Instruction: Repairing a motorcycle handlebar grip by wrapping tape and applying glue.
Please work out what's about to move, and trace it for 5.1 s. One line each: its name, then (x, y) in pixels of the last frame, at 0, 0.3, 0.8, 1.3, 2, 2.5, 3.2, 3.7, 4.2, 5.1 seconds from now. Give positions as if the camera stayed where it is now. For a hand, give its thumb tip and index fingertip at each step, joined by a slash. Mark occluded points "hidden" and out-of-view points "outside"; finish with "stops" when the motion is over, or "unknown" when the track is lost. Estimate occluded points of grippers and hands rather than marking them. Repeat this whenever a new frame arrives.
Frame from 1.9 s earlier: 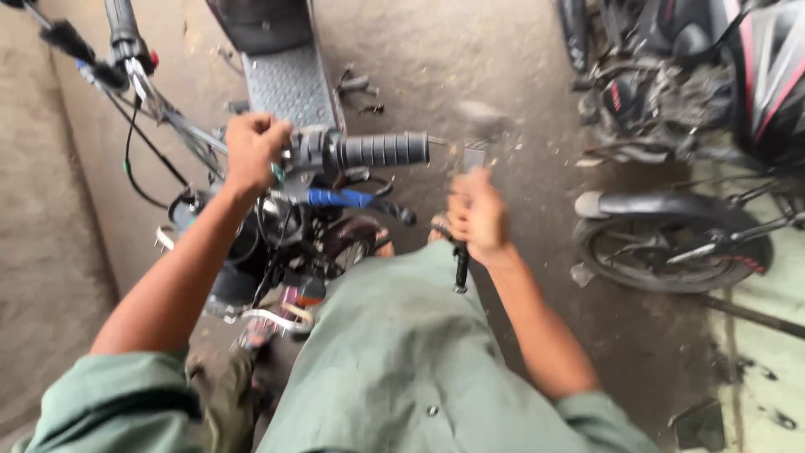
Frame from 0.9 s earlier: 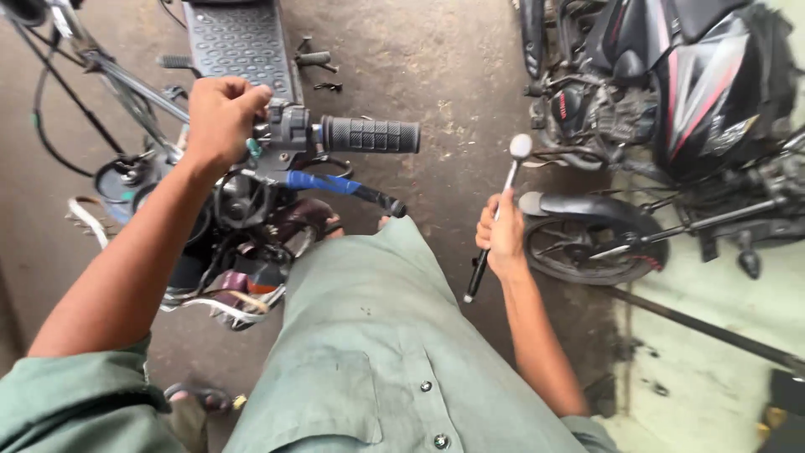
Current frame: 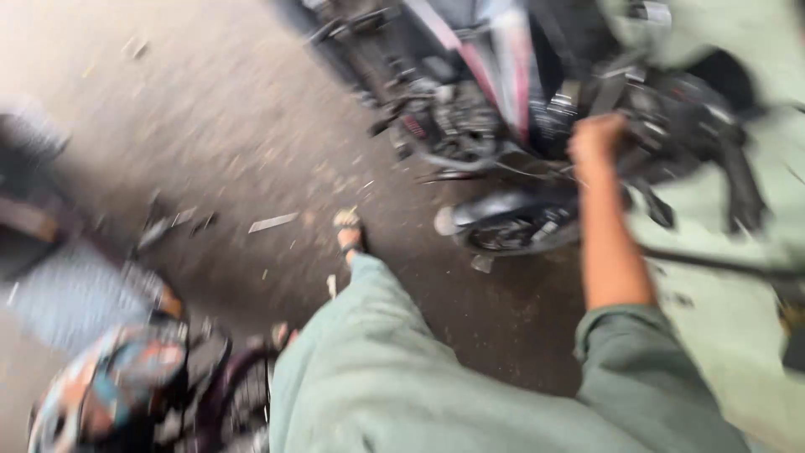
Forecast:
black rubber handlebar grip: outside outside outside outside outside (66, 443) outside (90, 442) outside (88, 448)
right hand: (583, 133)/(583, 135) (358, 97)/(358, 96) (257, 281)/(253, 259) outside outside outside/(76, 447) outside/(43, 449) outside/(97, 438) outside outside

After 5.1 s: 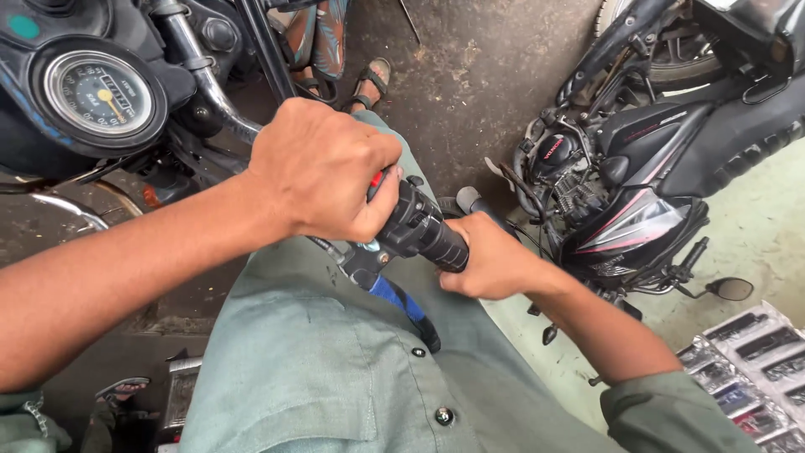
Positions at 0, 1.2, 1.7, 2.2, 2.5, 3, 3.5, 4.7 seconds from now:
black rubber handlebar grip: (444, 245) (445, 298) (432, 268) (438, 290) (435, 281) (430, 267) (440, 264) (437, 262)
moped handlebar with speedometer and headlight: (201, 69) (192, 108) (181, 98) (178, 103) (183, 99) (183, 103) (205, 138) (205, 138)
left hand: (391, 178)/(363, 175) (381, 195)/(368, 171) (376, 195)/(365, 166) (378, 193)/(368, 162) (380, 193)/(370, 163) (375, 207)/(367, 174) (411, 301)/(419, 266) (366, 302)/(385, 262)
right hand: (446, 275)/(447, 258) (432, 330)/(421, 304) (414, 295)/(425, 277) (414, 315)/(415, 297) (417, 301)/(422, 287) (403, 301)/(426, 263) (476, 285)/(478, 270) (442, 321)/(467, 268)

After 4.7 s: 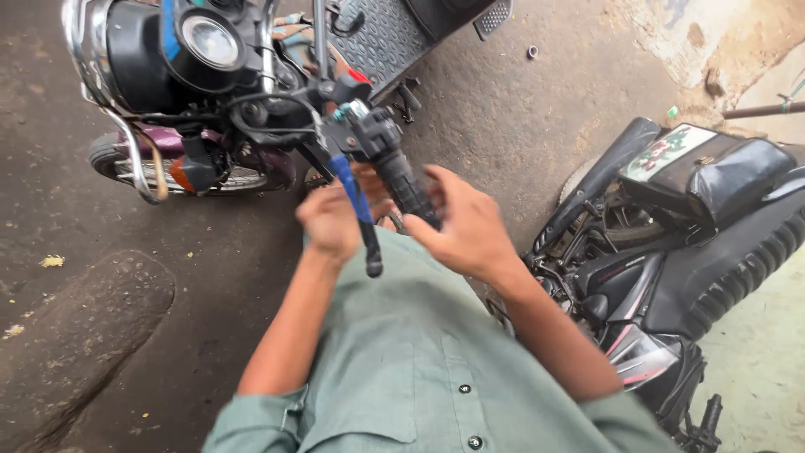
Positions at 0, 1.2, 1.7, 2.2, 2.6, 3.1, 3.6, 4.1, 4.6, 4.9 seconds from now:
black rubber handlebar grip: (409, 191) (410, 190) (410, 191) (405, 195) (404, 188) (406, 189) (420, 180) (417, 149) (409, 171) (416, 204)
moped handlebar with speedometer and headlight: (267, 57) (238, 44) (237, 44) (242, 61) (248, 69) (244, 73) (236, 90) (247, 95) (253, 88) (249, 79)
left hand: (343, 175)/(365, 161) (346, 136)/(360, 121) (347, 131)/(363, 123) (331, 120)/(340, 133) (328, 115)/(342, 123) (327, 107)/(340, 113) (330, 88)/(347, 98) (342, 134)/(355, 142) (329, 118)/(337, 123) (337, 128)/(345, 135)
right hand: (407, 218)/(431, 172) (380, 194)/(385, 184) (413, 187)/(383, 182) (375, 206)/(376, 195) (361, 203)/(399, 201) (386, 217)/(390, 210) (403, 196)/(396, 186) (391, 166)/(424, 156) (399, 196)/(416, 180) (393, 204)/(378, 191)

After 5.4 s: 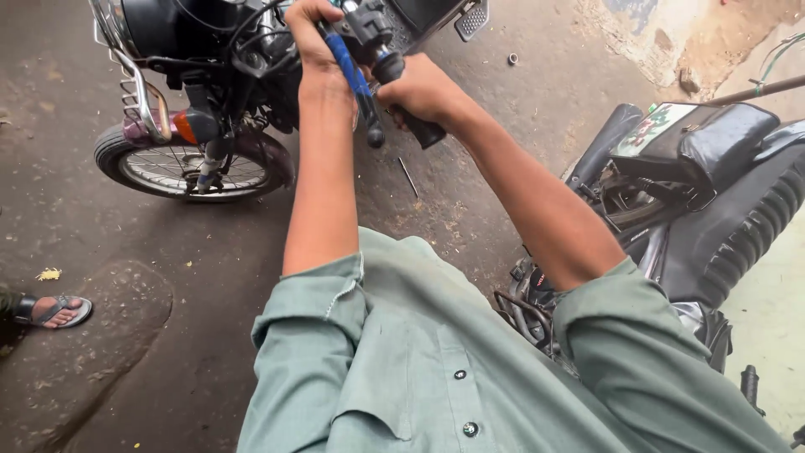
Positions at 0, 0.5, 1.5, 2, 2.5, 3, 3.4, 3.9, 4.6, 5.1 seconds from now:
black rubber handlebar grip: (410, 103) (411, 99) (412, 90) (402, 87) (407, 94) (406, 68) (409, 90) (405, 77) (425, 75) (414, 72)
moped handlebar with speedometer and headlight: (264, 15) outside outside outside outside outside outside outside outside outside
left hand: (330, 1)/(343, 9) (327, 68)/(362, 89) (328, 4)/(343, 8) (329, 24)/(348, 23) (332, 23)/(346, 5) (330, 13)/outside (327, 6)/outside (327, 14)/(352, 5) (345, 14)/(368, 5) (330, 10)/outside
right hand: (379, 97)/(384, 92) (393, 101)/(407, 90) (374, 75)/(373, 68) (377, 81)/(394, 57) (376, 94)/(394, 92) (382, 67)/(383, 76) (381, 88)/(390, 72) (374, 80)/(389, 68) (417, 72)/(399, 83) (386, 71)/(390, 77)

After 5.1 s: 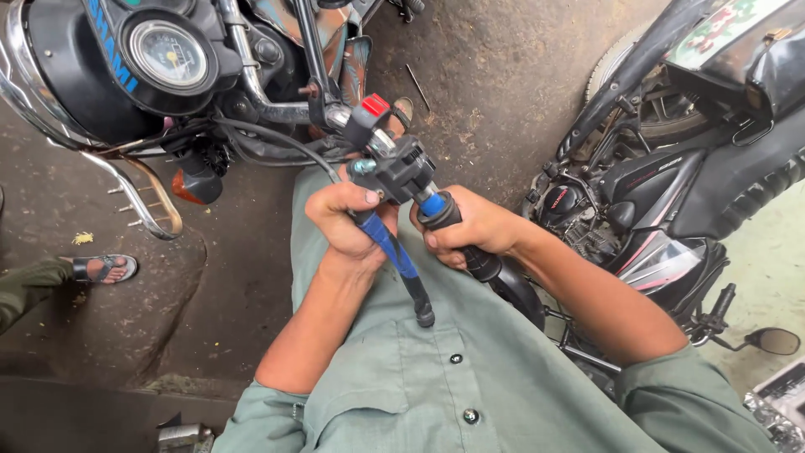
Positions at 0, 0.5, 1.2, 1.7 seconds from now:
moped handlebar with speedometer and headlight: (247, 63) (240, 65) (257, 71) (267, 95)
left hand: (361, 198)/(391, 139) (353, 192)/(377, 132) (364, 194)/(389, 141) (322, 270)/(313, 258)
right hand: (430, 247)/(432, 236) (423, 232)/(431, 199) (465, 265)/(461, 243) (468, 248)/(456, 214)

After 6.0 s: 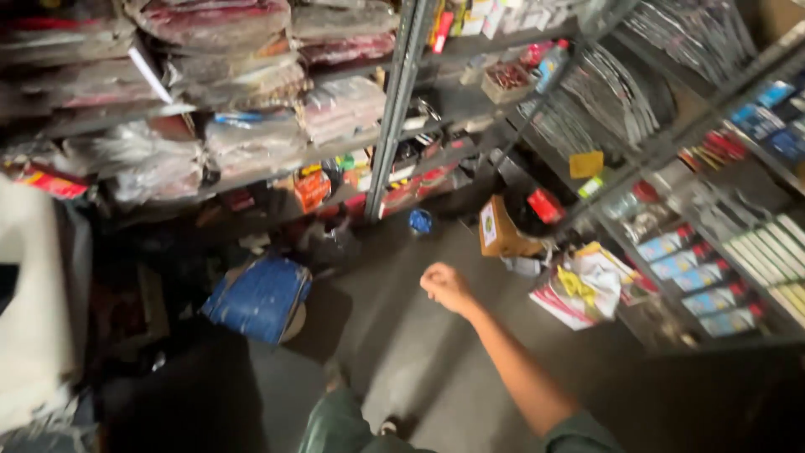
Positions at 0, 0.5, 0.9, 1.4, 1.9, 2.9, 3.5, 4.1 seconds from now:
small red glue box: (441, 30) (441, 30) (439, 33) (383, 82) (270, 323) outside hidden hidden
right hand: (422, 282)/(425, 281) (439, 73)/(448, 65) (431, 44)/(438, 28) (377, 109)/(381, 85) (290, 327)/(273, 317) outside unknown

